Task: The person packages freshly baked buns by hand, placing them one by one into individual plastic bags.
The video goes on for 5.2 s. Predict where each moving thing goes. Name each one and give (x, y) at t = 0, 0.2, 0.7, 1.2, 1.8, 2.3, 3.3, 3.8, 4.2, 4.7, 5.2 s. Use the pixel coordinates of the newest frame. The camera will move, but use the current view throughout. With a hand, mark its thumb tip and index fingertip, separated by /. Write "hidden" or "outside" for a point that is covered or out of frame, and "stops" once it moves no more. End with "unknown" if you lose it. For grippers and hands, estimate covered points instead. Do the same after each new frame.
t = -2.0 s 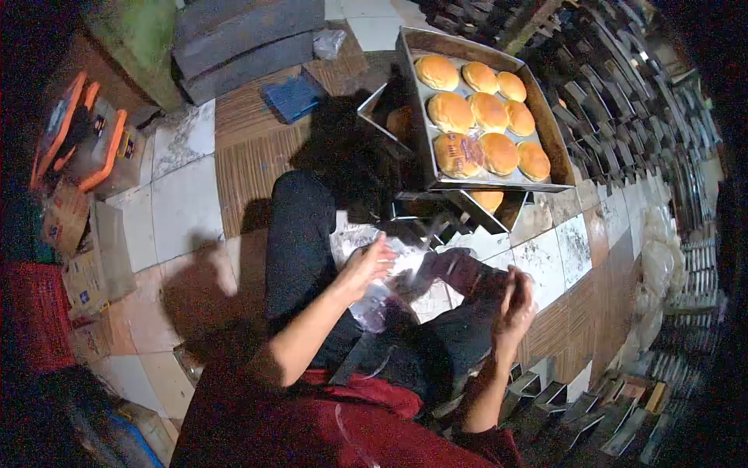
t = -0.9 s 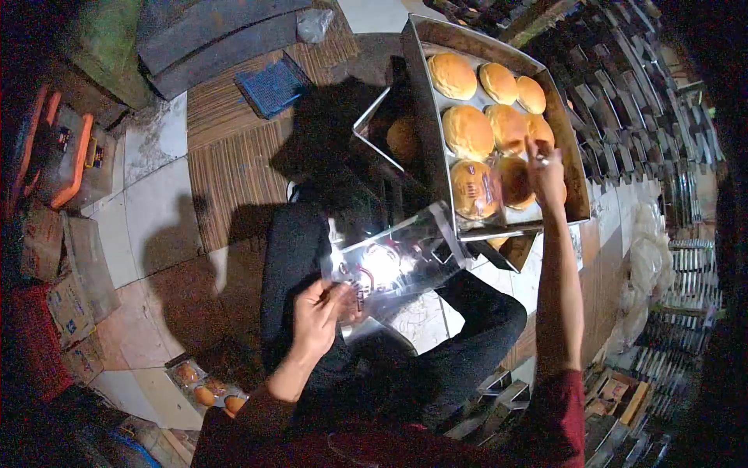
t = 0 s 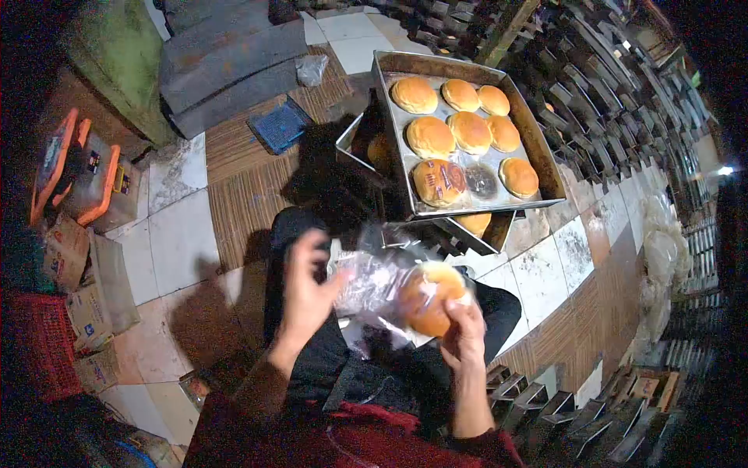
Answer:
round golden bun: (431, 298) (391, 322) (360, 296) (336, 250) (308, 246) (280, 236) (333, 336) (330, 330) (325, 284) (410, 246) (486, 174)
clear printed plastic bag: (392, 290) (370, 270) (360, 283) (345, 252) (327, 251) (299, 242) (330, 327) (333, 327) (325, 284) (410, 246) (486, 174)
left hand: (341, 275)/(318, 243) (352, 294)/(316, 246) (311, 283)/(353, 259) (272, 235)/(326, 223) (222, 251)/(274, 213) (212, 234)/(262, 213) (266, 330)/(275, 324) (296, 343)/(289, 336) (281, 298)/(279, 299) (247, 321)/(262, 311) (325, 327)/(331, 322)
right hand: (449, 304)/(451, 279) (390, 384)/(441, 327) (341, 402)/(352, 349) (362, 356)/(371, 349) (366, 353)/(369, 337) (371, 432)/(375, 419) (337, 339)/(346, 313) (355, 343)/(353, 340) (369, 296)/(371, 309) (409, 279)/(452, 237) (386, 334)/(391, 317)

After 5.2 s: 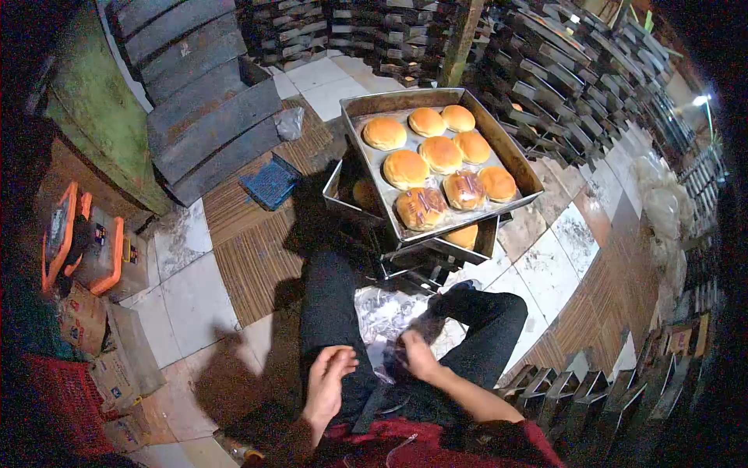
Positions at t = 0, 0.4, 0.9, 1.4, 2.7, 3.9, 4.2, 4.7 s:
round golden bun: (497, 184) (497, 184) (497, 184) (497, 184) (497, 180) (427, 352) (412, 352) (403, 359)
clear printed plastic bag: hidden (380, 337) (380, 334) (402, 346) (379, 272) (380, 310) (363, 326) (384, 311)
left hand: (340, 354)/(345, 349) (373, 347)/(366, 339) (371, 328)/(367, 318) (394, 330)/(402, 337) (344, 302)/(352, 303) (336, 350)/(311, 313) (379, 406)/(359, 335) (439, 432)/(410, 368)
right hand: (401, 355)/(403, 339) (408, 349)/(404, 343) (409, 353)/(400, 341) (459, 338)/(456, 332) (496, 158)/(503, 164) (409, 391)/(450, 349) (409, 431)/(408, 339) (436, 387)/(398, 327)

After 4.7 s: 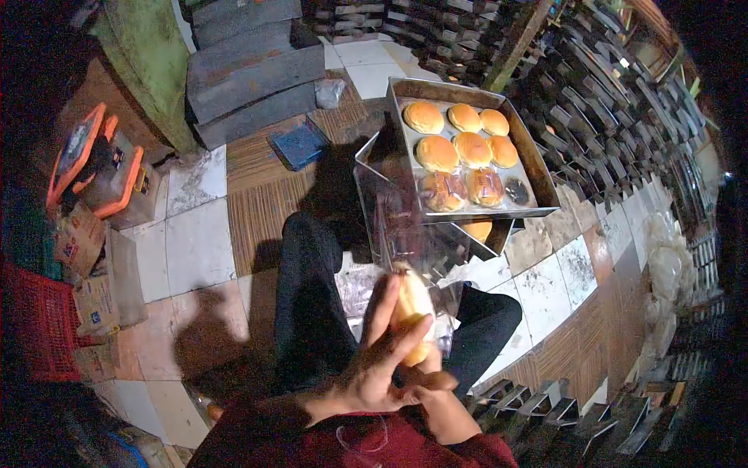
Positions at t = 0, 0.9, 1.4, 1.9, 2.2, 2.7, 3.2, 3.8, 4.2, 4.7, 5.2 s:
round golden bun: (411, 314) (376, 262) (359, 236) (346, 234) (323, 231) (328, 330) (342, 326) (331, 304) (483, 198) (538, 176) (538, 176)
clear printed plastic bag: (407, 257) (384, 270) (371, 252) (358, 248) (338, 251) (334, 318) (344, 326) (330, 305) (485, 199) (537, 178) (537, 178)
left hand: (436, 393)/(425, 314) (343, 240)/(380, 254) (295, 204)/(340, 189) (280, 206)/(323, 186) (268, 206)/(301, 195) (292, 369)/(332, 361) (320, 319)/(313, 316) (297, 306)/(299, 313) (260, 300)/(264, 292) (357, 316)/(362, 314) (380, 345)/(375, 327)
right hand: (442, 343)/(410, 285) (369, 332)/(374, 318) (379, 320)/(389, 312) (382, 316)/(390, 301) (385, 417)/(377, 409) (340, 324)/(349, 297) (364, 320)/(367, 323) (354, 315)/(365, 299) (537, 200)/(560, 185) (388, 319)/(400, 312) (394, 310)/(403, 307)

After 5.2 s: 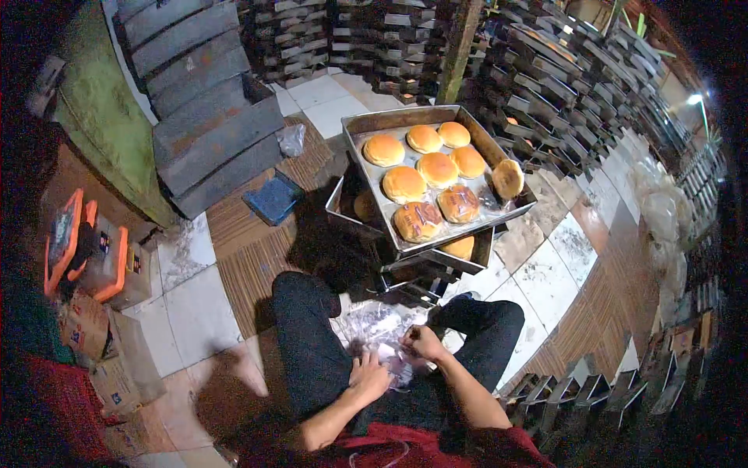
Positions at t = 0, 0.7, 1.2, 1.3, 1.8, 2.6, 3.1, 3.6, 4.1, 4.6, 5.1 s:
round golden bun: (507, 179) (507, 179) (507, 179) (507, 179) (498, 172) (494, 187) (492, 196) stops
round golden bun: (403, 185) (403, 185) (403, 185) (403, 185) (403, 185) (399, 186) (418, 280) (419, 312) (342, 304) (282, 299) (285, 288)
clear printed plastic bag: (506, 183) (506, 183) (506, 183) (506, 183) (496, 174) (494, 188) (492, 196) stops
clear printed plastic bag: (389, 349) (382, 350) (380, 299) (378, 289) (333, 228) (358, 239) (372, 286) (399, 292) (338, 305) (288, 309) (295, 305)
left hand: (391, 379)/(383, 363) (375, 338)/(379, 332) (370, 328)/(356, 294) (357, 314)/(357, 299) (319, 265)/(326, 272) (330, 264)/(333, 263) (357, 282)/(335, 261) (400, 373)/(366, 293) (302, 291)/(353, 275) (231, 303)/(271, 263) (240, 292)/(272, 256)
right hand: (398, 343)/(406, 337) (392, 375)/(389, 359) (432, 283)/(428, 282) (435, 270)/(431, 267) (509, 158)/(519, 149) (393, 183)/(406, 171) (416, 284)/(431, 261) (416, 396)/(405, 332) (359, 376)/(341, 348) (345, 366)/(344, 358) (370, 375)/(367, 367)

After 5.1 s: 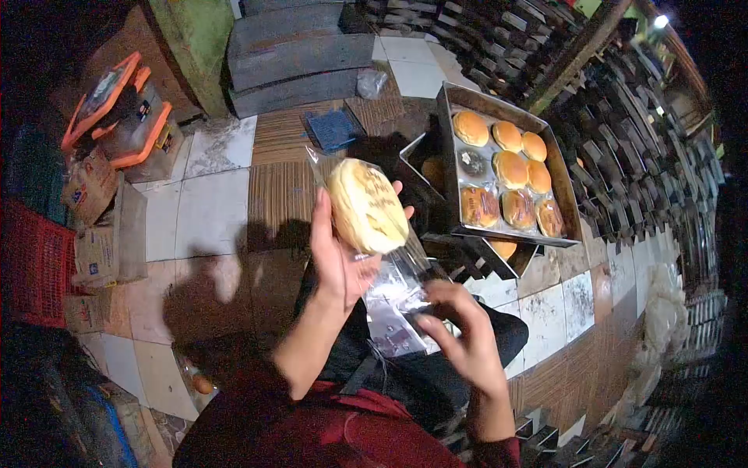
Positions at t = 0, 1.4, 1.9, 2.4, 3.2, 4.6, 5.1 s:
round golden bun: (367, 207) (341, 193) (347, 314) (365, 312) (370, 293) (477, 161) (477, 161)
clear printed plastic bag: (374, 228) (358, 213) (352, 297) (366, 310) (369, 294) (477, 161) (477, 161)
left hand: (319, 190)/(367, 168) (295, 178)/(340, 166) (301, 293)/(310, 290) (351, 296)/(345, 294) (314, 285)/(334, 292) (402, 311)/(396, 311) (399, 295)/(393, 287)
right hand: (416, 333)/(415, 324) (406, 415)/(404, 388) (369, 314)/(376, 294) (399, 299)/(398, 297) (377, 304)/(407, 275) (411, 332)/(408, 317) (412, 338)/(408, 317)

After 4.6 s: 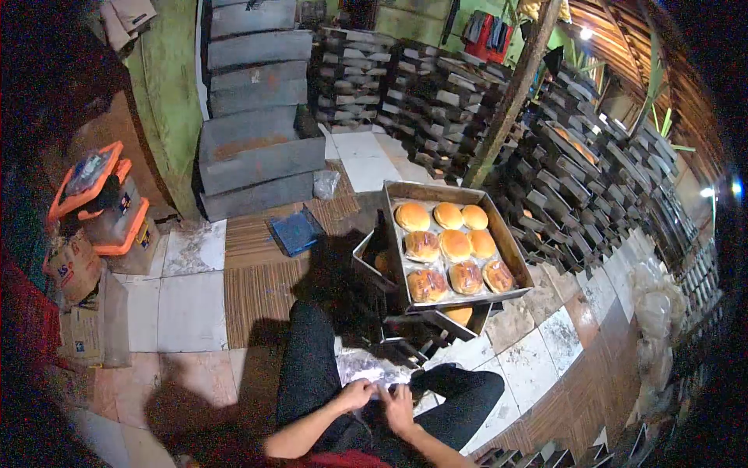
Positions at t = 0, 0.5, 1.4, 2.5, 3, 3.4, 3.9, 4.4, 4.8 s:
round golden bun: (455, 245) (455, 245) (455, 245) (461, 245) (449, 301) (433, 385) (419, 391) (457, 368) (385, 344)
clear printed plastic bag: hidden (377, 380) (394, 368) (364, 305) (389, 323) (389, 375) (402, 384) (459, 364) (389, 346)
left hand: (376, 385)/(371, 386) (370, 371)/(363, 366) (373, 360)/(377, 354) (337, 316)/(336, 316) (372, 330)/(370, 324) (366, 350)/(361, 348) (397, 373)/(387, 344) (468, 433)/(440, 367) (383, 340)/(389, 337)
right hand: (387, 401)/(382, 389) (389, 406)/(381, 388) (376, 402)/(375, 391) (452, 230)/(455, 235) (473, 279)/(459, 284) (463, 376)/(442, 370) (434, 398)/(437, 373) (457, 423)/(443, 384) (369, 428)/(402, 373)

